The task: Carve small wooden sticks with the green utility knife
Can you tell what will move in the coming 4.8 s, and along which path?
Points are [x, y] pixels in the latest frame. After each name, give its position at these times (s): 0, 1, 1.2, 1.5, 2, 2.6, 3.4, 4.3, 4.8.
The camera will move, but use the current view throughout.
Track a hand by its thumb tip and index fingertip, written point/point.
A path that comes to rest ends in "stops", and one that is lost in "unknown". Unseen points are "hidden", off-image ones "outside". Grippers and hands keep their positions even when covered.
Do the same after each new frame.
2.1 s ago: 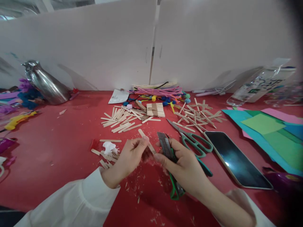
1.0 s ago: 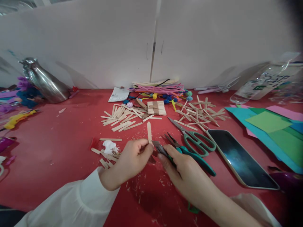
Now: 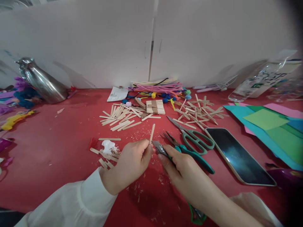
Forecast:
green utility knife: [175, 172] [184, 177] [182, 180] [176, 173] [175, 173] [176, 173] [182, 181] [180, 181] [185, 183]
left hand: [152, 145]/[149, 156] [154, 145]/[153, 156] [154, 144]/[153, 154] [154, 144]/[151, 151] [153, 144]/[152, 148] [153, 145]/[154, 146] [153, 147]/[157, 145] [153, 147]/[158, 144] [152, 147]/[156, 148]

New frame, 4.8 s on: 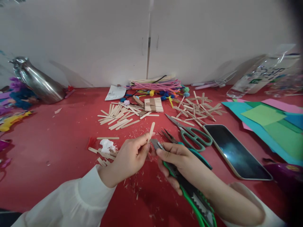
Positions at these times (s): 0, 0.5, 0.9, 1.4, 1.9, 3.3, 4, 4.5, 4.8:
green utility knife: [182, 180] [184, 177] [179, 158] [176, 161] [175, 165] [171, 167] [173, 169] stops
small wooden stick: [150, 137] [149, 133] [156, 147] [157, 155] [156, 163] [148, 138] stops
left hand: [149, 145]/[154, 146] [154, 141]/[155, 145] [161, 153]/[157, 147] [157, 156]/[154, 161] [155, 154]/[151, 163] [151, 142]/[151, 146] [151, 143]/[153, 146] [151, 143]/[152, 136] [151, 143]/[151, 135]
right hand: [155, 149]/[159, 159] [159, 146]/[155, 154] [162, 134]/[165, 139] [159, 138]/[166, 146] [155, 146]/[163, 153] [159, 150]/[160, 158] [159, 151]/[157, 156] [159, 151]/[158, 156] [160, 151]/[160, 158]

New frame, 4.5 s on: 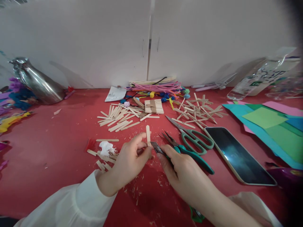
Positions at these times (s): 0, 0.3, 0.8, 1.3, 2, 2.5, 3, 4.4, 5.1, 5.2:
green utility knife: [174, 173] [175, 174] [175, 174] [177, 179] [181, 183] [184, 184] [177, 179] [181, 157] [175, 145] [174, 146]
small wooden stick: [149, 141] [149, 141] [149, 142] [150, 142] [151, 144] [148, 141] [150, 143] [154, 140] [158, 136] [158, 136]
left hand: [152, 146]/[153, 139] [151, 146]/[151, 138] [151, 146]/[152, 138] [150, 148]/[152, 147] [155, 150]/[157, 146] [151, 146]/[156, 137] [150, 148]/[154, 140] [155, 145]/[155, 149] [156, 138]/[156, 139] [156, 138]/[155, 140]
right hand: [160, 154]/[159, 160] [160, 154]/[161, 162] [160, 155]/[159, 160] [160, 155]/[157, 160] [161, 158]/[159, 164] [157, 150]/[154, 157] [161, 157]/[159, 163] [161, 132]/[166, 137] [163, 127]/[169, 136] [163, 129]/[168, 137]

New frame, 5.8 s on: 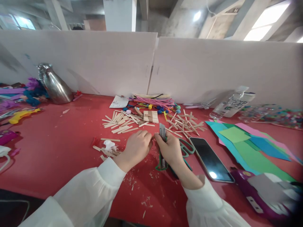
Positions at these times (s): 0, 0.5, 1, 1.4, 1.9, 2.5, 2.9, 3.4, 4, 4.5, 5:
green utility knife: [163, 148] [163, 150] [168, 152] [167, 152] [169, 151] [166, 149] [166, 156] [164, 158] [166, 162] [167, 167] [165, 163]
small wooden stick: [153, 137] [152, 138] [152, 148] [152, 150] [154, 149] [150, 139] [146, 134] stops
left hand: [149, 139]/[149, 142] [147, 139]/[148, 142] [153, 142]/[153, 143] [156, 151]/[152, 159] [158, 153]/[158, 155] [152, 145]/[155, 143] [148, 140]/[149, 140] [148, 139]/[146, 143] [146, 140]/[148, 143] [147, 141]/[150, 134] [148, 139]/[150, 139]
right hand: [156, 134]/[159, 141] [155, 137]/[160, 143] [156, 135]/[162, 142] [155, 138]/[161, 144] [156, 137]/[162, 142] [155, 140]/[154, 138] [153, 140]/[161, 147] [153, 143]/[156, 149] [154, 147]/[155, 152] [151, 145]/[154, 152] [151, 144]/[153, 151]

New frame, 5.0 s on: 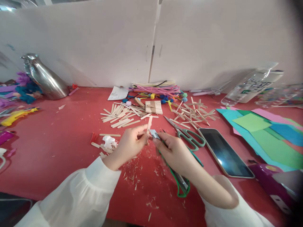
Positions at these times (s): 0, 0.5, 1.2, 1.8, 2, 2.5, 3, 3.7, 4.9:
green utility knife: [171, 161] [176, 167] [175, 168] [170, 161] [170, 161] [170, 162] [170, 168] [168, 163] [175, 166]
right hand: [154, 139]/[156, 147] [155, 142]/[160, 150] [152, 140]/[156, 148] [152, 139]/[154, 146] [154, 140]/[158, 150] [156, 141]/[158, 149] [151, 142]/[155, 150] [153, 141]/[156, 149] [153, 137]/[150, 141]

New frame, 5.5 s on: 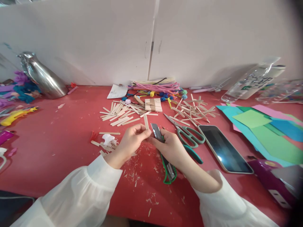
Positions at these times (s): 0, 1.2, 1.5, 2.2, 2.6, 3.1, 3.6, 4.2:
green utility knife: [163, 153] [167, 155] [167, 155] [168, 158] [169, 162] [169, 164] [174, 165] [171, 152]
left hand: [151, 130]/[149, 135] [149, 132]/[151, 133] [149, 133]/[152, 133] [150, 132]/[152, 134] [149, 134]/[155, 134] [149, 135]/[156, 135] [148, 132]/[153, 127] [150, 134]/[152, 134]
right hand: [147, 138]/[152, 140] [155, 138]/[159, 144] [155, 137]/[158, 143] [155, 139]/[157, 146] [155, 142]/[157, 148] [154, 144]/[158, 148] [152, 135]/[151, 141] [156, 128]/[160, 135]

